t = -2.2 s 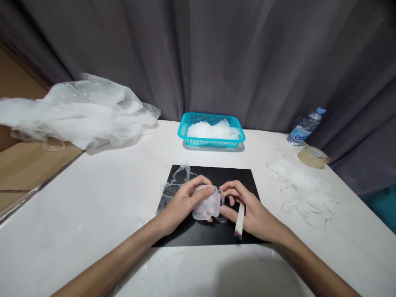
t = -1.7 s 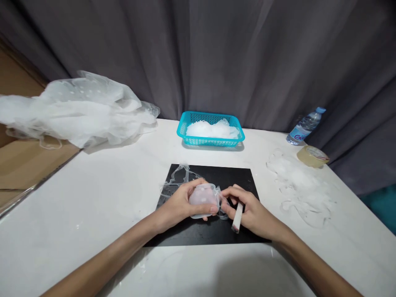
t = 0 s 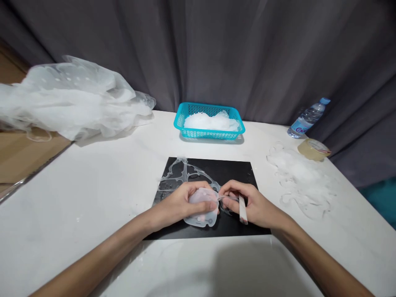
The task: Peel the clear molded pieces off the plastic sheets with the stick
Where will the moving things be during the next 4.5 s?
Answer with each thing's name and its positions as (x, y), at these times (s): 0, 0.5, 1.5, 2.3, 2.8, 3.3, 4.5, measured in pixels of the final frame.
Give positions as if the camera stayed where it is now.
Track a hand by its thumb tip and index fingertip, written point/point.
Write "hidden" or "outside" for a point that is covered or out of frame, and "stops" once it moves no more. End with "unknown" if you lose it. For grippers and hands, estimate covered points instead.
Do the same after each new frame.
white stick tool: (243, 210) (236, 223) (242, 218) (233, 234) (244, 195) (245, 244) (307, 162)
clear molded piece: (202, 207) (202, 209) (203, 209) (207, 212) (208, 195) (218, 197) hidden
stringy plastic sheet remnant: (184, 175) (184, 175) (184, 174) (186, 174) (192, 171) (192, 171) (205, 185)
left hand: (219, 205)/(213, 204) (221, 206)/(212, 211) (220, 195)/(215, 204) (220, 198)/(212, 208) (210, 182)/(210, 188) (211, 197)/(214, 199) (204, 197)/(204, 183)
right hand: (221, 201)/(221, 201) (223, 202)/(223, 206) (223, 201)/(221, 202) (226, 201)/(224, 209) (239, 179)/(236, 175) (229, 202)/(222, 197) (311, 161)/(309, 160)

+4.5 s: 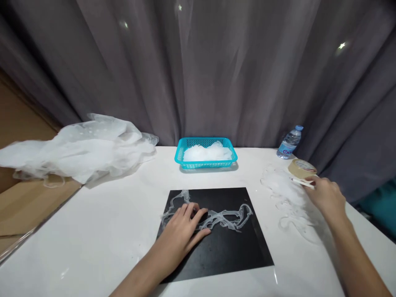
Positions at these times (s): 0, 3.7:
white stick tool: (302, 182) (242, 210)
left hand: (208, 229)/(208, 214) (119, 129)/(125, 125)
right hand: (305, 182)/(304, 180) (231, 206)/(228, 200)

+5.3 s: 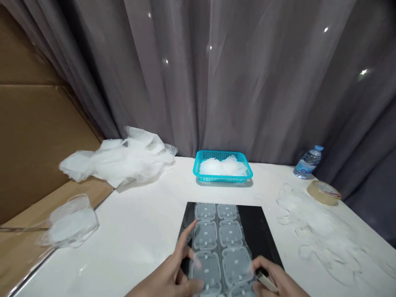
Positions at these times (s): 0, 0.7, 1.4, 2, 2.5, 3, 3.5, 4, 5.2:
white stick tool: (267, 282) (258, 263) outside (250, 229) (246, 229) (242, 237) (245, 249) (245, 260) (262, 212)
plastic sheet of molded pieces: (220, 246) (215, 249) (223, 254) (229, 255) stops
clear molded piece: (205, 211) (204, 212) (211, 216) (218, 221) (218, 220) (218, 220) (218, 220) (218, 220) (224, 221)
clear molded piece: (228, 212) (226, 213) (234, 219) (239, 224) (240, 220) stops
clear molded piece: (231, 233) (229, 236) (236, 248) (241, 255) (239, 246) stops
left hand: (203, 276)/(192, 220) (189, 233)/(186, 229) (211, 230)/(208, 224) (219, 241)/(218, 218) (221, 242)/(224, 214) (222, 243)/(224, 214) (223, 244)/(224, 216) (221, 244)/(213, 199) (221, 228)/(220, 220)
right hand: (247, 295)/(250, 280) (253, 252)/(257, 264) outside/(247, 292) (243, 218)/(242, 228) (223, 231)/(224, 232) (222, 234)/(222, 238) (226, 239)/(224, 243) (221, 238)/(215, 236) (239, 209)/(232, 214)

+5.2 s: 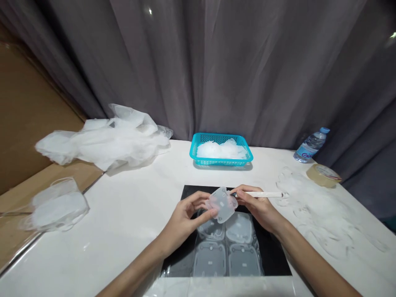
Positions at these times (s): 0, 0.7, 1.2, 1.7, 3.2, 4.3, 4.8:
white stick tool: (263, 195) (259, 196) (259, 195) (254, 143) (270, 211) (267, 222) (268, 235)
plastic sheet of molded pieces: (226, 243) (226, 243) (226, 243) (225, 240) (235, 226) (239, 237) (239, 237)
clear molded piece: (222, 205) (220, 208) (221, 209) (231, 145) hidden hidden hidden
left hand: (218, 212)/(217, 203) (213, 200)/(217, 206) (214, 201)/(216, 206) (215, 260)/(212, 237) (241, 255)/(251, 233) (242, 220)/(241, 199) (243, 221)/(242, 200)
right hand: (238, 192)/(230, 197) (238, 195)/(230, 201) (236, 197)/(228, 202) (237, 134)/(235, 145) (251, 198)/(245, 192) (248, 216)/(247, 220) (247, 218)/(240, 218)

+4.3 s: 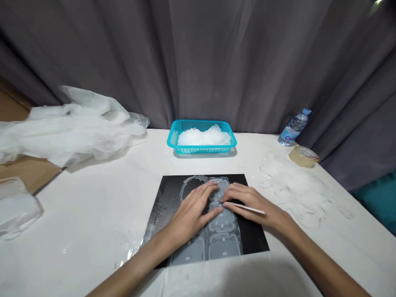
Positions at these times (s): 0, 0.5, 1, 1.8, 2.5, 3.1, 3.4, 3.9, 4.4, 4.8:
white stick tool: (244, 208) (246, 220) (282, 138) (256, 185) (258, 186) (258, 187) (256, 186) (246, 187) (242, 196) (244, 198)
plastic sheet of molded pieces: (207, 224) (207, 224) (207, 224) (207, 224) (207, 224) (207, 224) (207, 224) (207, 224) (204, 235) (206, 222)
clear molded piece: (218, 189) (218, 189) (263, 125) (216, 197) (217, 201) (212, 194) (212, 192) (199, 123) hidden hidden
clear molded piece: (222, 219) (222, 219) (222, 219) (222, 219) (222, 219) (222, 219) (222, 219) (222, 219) (222, 219) (220, 204)
left hand: (221, 208)/(220, 188) (222, 209)/(221, 189) (219, 208)/(209, 173) (213, 197)/(213, 199) (219, 202)/(211, 199) (214, 192)/(208, 195) (209, 186)/(210, 192) (205, 121)/(200, 120) (209, 202)/(210, 199) (209, 184)/(209, 190)
right hand: (226, 204)/(225, 208) (226, 206)/(219, 207) (270, 129)/(260, 133) (235, 187)/(228, 191) (236, 189)/(228, 183) (233, 189)/(231, 195) (232, 177)/(231, 186) (231, 176)/(231, 184) (223, 192)/(225, 192) (225, 187)/(225, 193)

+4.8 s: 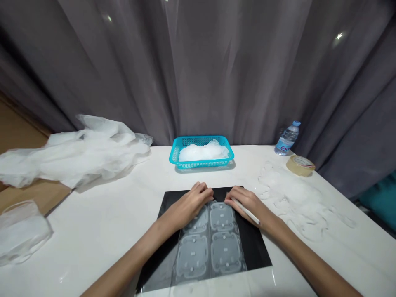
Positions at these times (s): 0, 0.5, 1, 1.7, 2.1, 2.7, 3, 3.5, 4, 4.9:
white stick tool: (246, 211) (248, 200) (238, 196) (248, 219) (248, 227) (257, 250) (255, 236) (260, 190) (256, 204) (265, 203)
clear molded piece: (222, 217) (223, 213) (220, 206) (222, 207) (222, 207) (222, 207) (219, 206) (223, 187) (218, 216) (218, 212)
left hand: (211, 198)/(212, 204) (213, 197)/(206, 201) (207, 182)/(209, 181) (224, 227)/(221, 205) (225, 228)/(223, 205) (224, 226)/(216, 194) (226, 227)/(210, 190) (222, 220)/(212, 196) (215, 217)/(220, 217) (213, 207)/(222, 212)
right hand: (227, 200)/(227, 206) (228, 194)/(228, 194) (226, 186)/(225, 189) (229, 223)/(227, 223) (230, 224)/(224, 225) (231, 224)/(219, 218) (231, 210)/(221, 206) (237, 185)/(230, 186) (235, 205)/(224, 207) (237, 198)/(233, 204)

